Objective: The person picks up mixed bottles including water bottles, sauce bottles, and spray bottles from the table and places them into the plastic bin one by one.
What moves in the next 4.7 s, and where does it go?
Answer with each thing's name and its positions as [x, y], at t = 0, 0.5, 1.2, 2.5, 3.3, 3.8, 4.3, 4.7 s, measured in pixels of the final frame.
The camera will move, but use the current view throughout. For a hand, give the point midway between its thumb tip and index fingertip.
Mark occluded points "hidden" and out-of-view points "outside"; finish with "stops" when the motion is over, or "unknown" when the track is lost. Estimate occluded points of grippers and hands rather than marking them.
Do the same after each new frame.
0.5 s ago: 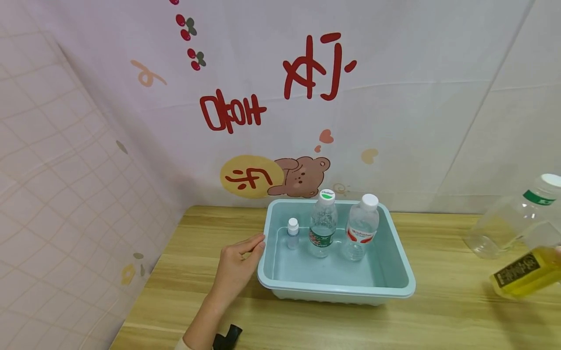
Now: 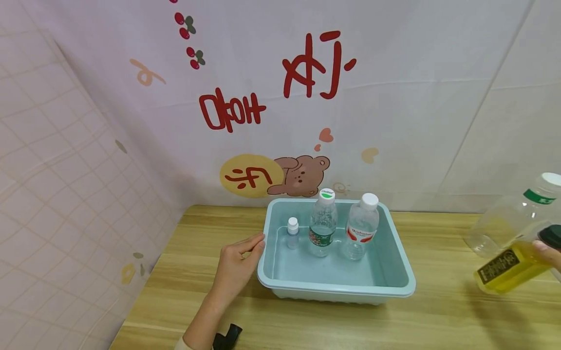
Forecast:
yellow oil bottle with dark cap: hidden hidden [490, 244] [402, 236] [336, 240] [317, 244] [306, 246] [301, 249]

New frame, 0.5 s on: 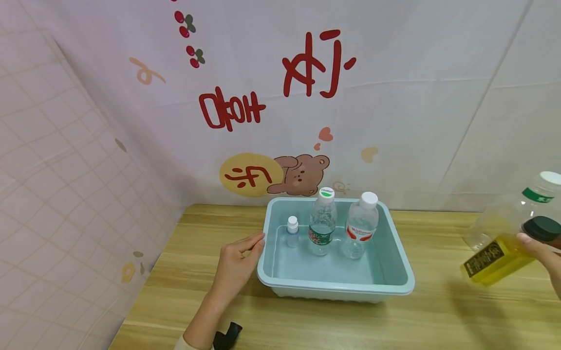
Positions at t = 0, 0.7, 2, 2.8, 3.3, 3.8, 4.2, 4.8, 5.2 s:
yellow oil bottle with dark cap: hidden [488, 242] [401, 234] [336, 238] [317, 242] [306, 245] [300, 248] [298, 252] [298, 252]

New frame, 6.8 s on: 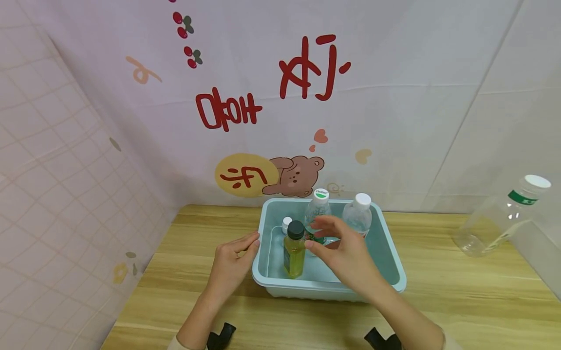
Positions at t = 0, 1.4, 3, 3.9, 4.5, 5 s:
right hand: [310, 233] [424, 214] [539, 180] [529, 190] [528, 187] [526, 192]

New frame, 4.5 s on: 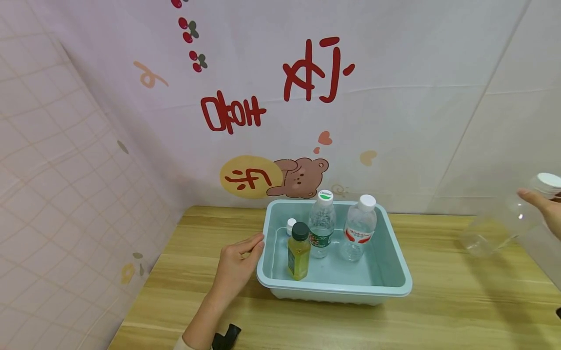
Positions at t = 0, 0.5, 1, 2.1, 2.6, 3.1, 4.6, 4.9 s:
large clear bottle with white cap: [508, 219] [498, 222] [485, 229] hidden hidden [464, 216] [376, 239] [362, 245]

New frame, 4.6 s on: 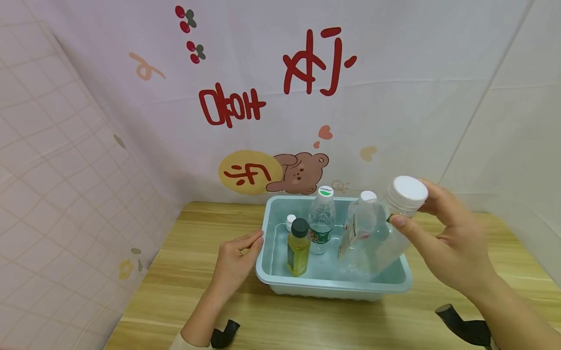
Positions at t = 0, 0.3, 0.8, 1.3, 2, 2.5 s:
large clear bottle with white cap: [377, 236] [362, 241] [354, 247] [353, 249] stops
right hand: [404, 202] [381, 211] [365, 223] [362, 225] stops

